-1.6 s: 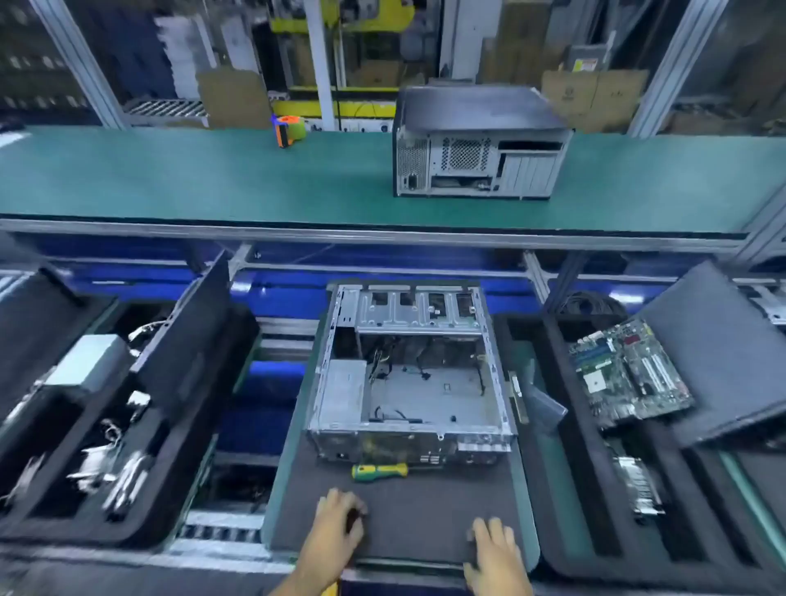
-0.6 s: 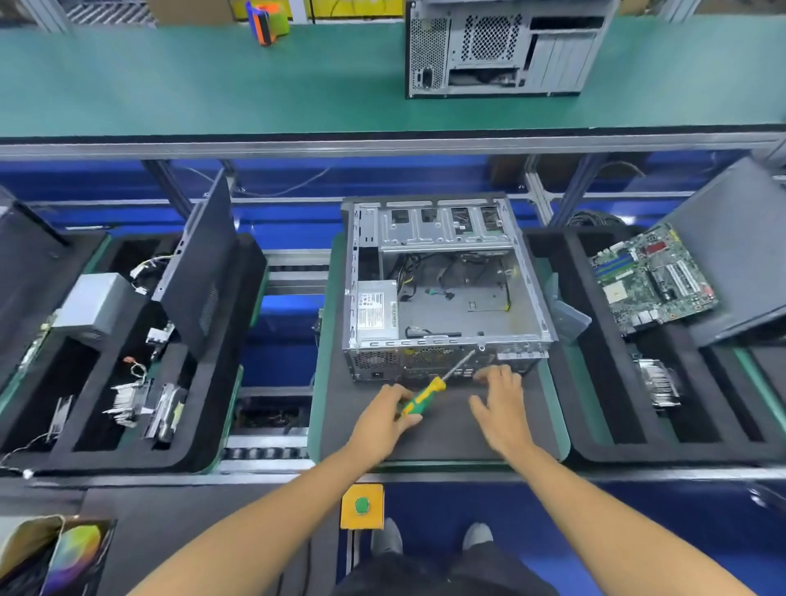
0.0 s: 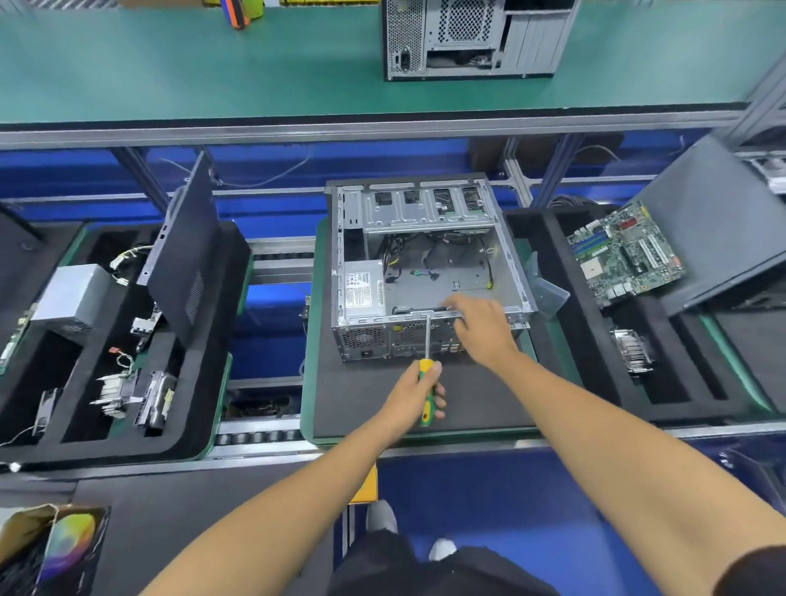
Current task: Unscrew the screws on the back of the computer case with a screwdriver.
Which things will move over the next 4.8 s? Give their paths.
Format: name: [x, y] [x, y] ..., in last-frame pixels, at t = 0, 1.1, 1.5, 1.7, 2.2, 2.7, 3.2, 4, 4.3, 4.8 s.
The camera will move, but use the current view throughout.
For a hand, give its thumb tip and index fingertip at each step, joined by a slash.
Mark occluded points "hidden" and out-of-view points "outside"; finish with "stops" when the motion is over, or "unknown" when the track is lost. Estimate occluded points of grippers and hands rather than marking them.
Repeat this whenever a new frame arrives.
green and yellow screwdriver: [426, 370] [439, 370] [441, 371] [442, 371] [446, 374] [459, 377] [454, 372] [451, 379] [459, 376] [452, 376]
left hand: [438, 367]/[436, 379] [442, 363]/[440, 342] [443, 364]/[441, 341] [442, 363]/[441, 342] [446, 364]/[444, 349] [456, 363]/[462, 362] [469, 362]/[451, 364] [456, 363]/[450, 366] [464, 349]/[471, 367] [452, 359]/[449, 362]

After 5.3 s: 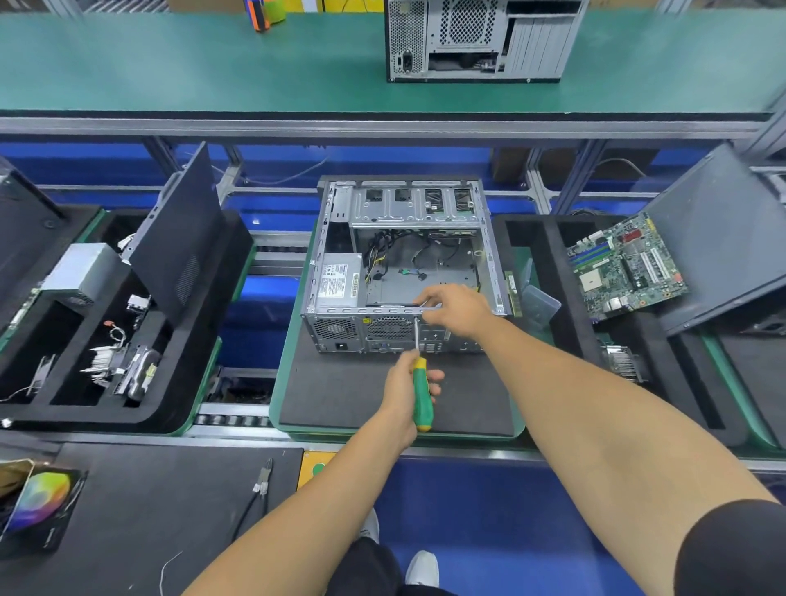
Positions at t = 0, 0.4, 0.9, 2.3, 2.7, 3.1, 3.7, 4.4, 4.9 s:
left hand: [422, 352]/[429, 364] [432, 360]/[423, 363] [423, 349]/[423, 361] [445, 355]/[425, 355] [420, 356]/[425, 359] [416, 348]/[422, 352] [424, 364]/[416, 366] [418, 355]/[422, 377] [416, 362]/[437, 380]

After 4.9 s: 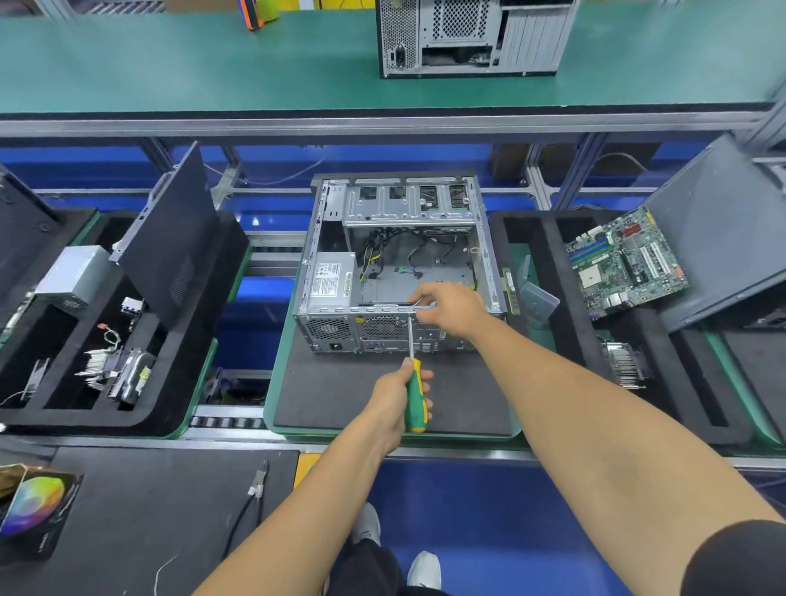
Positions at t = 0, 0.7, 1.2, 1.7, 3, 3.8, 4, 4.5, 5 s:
left hand: [410, 361]/[431, 380] [410, 359]/[420, 371] [406, 353]/[401, 354] [417, 341]/[416, 347] [421, 350]/[412, 340] [414, 348]/[420, 344] [419, 346]/[419, 341] [418, 353]/[424, 342] [406, 319]/[399, 292]
right hand: [417, 314]/[406, 305] [418, 314]/[407, 306] [418, 314]/[408, 307] [419, 313]/[407, 304] [422, 316]/[413, 293] [416, 401]/[403, 402] [411, 410]/[424, 408] [427, 390]/[409, 396] [421, 398]/[400, 401]

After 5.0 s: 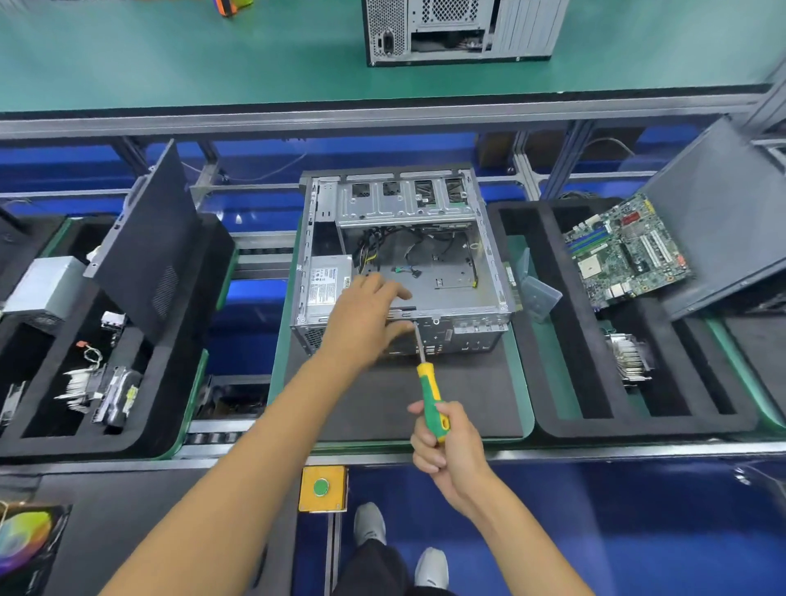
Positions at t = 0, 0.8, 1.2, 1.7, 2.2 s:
left hand: [412, 326]/[403, 297] [412, 327]/[412, 307] [408, 332]/[413, 306] [414, 337]/[433, 320] [410, 346]/[420, 340]
right hand: [432, 409]/[410, 413] [418, 407]/[403, 417] [419, 401]/[401, 416] [417, 403]/[425, 408] [427, 399]/[421, 401]

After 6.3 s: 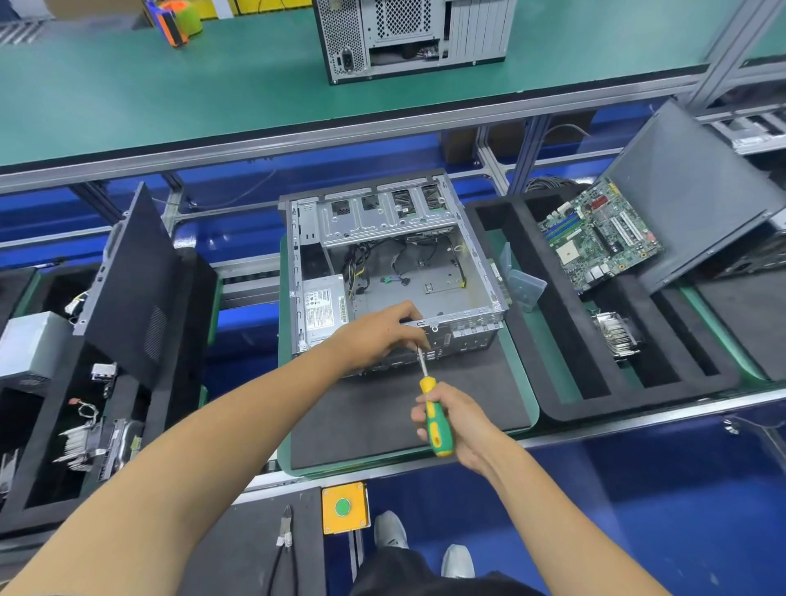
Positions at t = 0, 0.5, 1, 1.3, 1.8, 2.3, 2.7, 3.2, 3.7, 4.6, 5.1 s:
green and yellow screwdriver: [432, 399] [434, 398] [433, 397] [438, 396] [440, 402] [461, 408] [499, 403] [520, 387] [482, 401] [424, 422] [436, 413]
right hand: [422, 398]/[424, 402] [428, 396]/[416, 406] [430, 394]/[411, 406] [422, 397]/[424, 405] [432, 401]/[436, 417] [452, 413]/[458, 431] [491, 407]/[496, 420] [514, 393]/[524, 403] [474, 410]/[482, 417] [427, 436]/[427, 439] [436, 429]/[435, 430]

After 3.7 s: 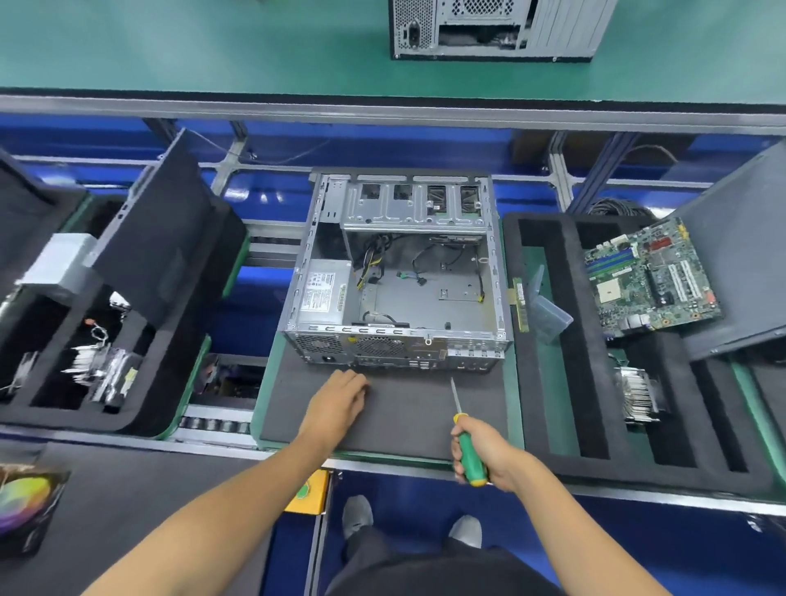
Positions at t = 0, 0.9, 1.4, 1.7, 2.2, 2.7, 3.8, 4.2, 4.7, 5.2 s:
green and yellow screwdriver: [463, 429] [397, 433] [412, 427] [397, 423] [348, 399] [344, 384] [344, 373] [351, 400] [351, 401] [346, 397]
left hand: [360, 391]/[364, 388] [342, 385]/[338, 376] [386, 400]/[383, 398] [387, 394]/[395, 409] [337, 375]/[352, 373] [341, 356]/[351, 351] [346, 364]/[348, 338] [358, 356]/[360, 368] [368, 391]/[358, 387] [343, 386]/[355, 387]
right hand: [453, 436]/[458, 445] [396, 448]/[395, 451] [407, 444]/[407, 444] [395, 439]/[388, 438] [353, 430]/[365, 399] [373, 331]/[358, 300] [373, 326]/[356, 314] [372, 325]/[356, 313] [372, 326]/[358, 314] [373, 332]/[364, 318]

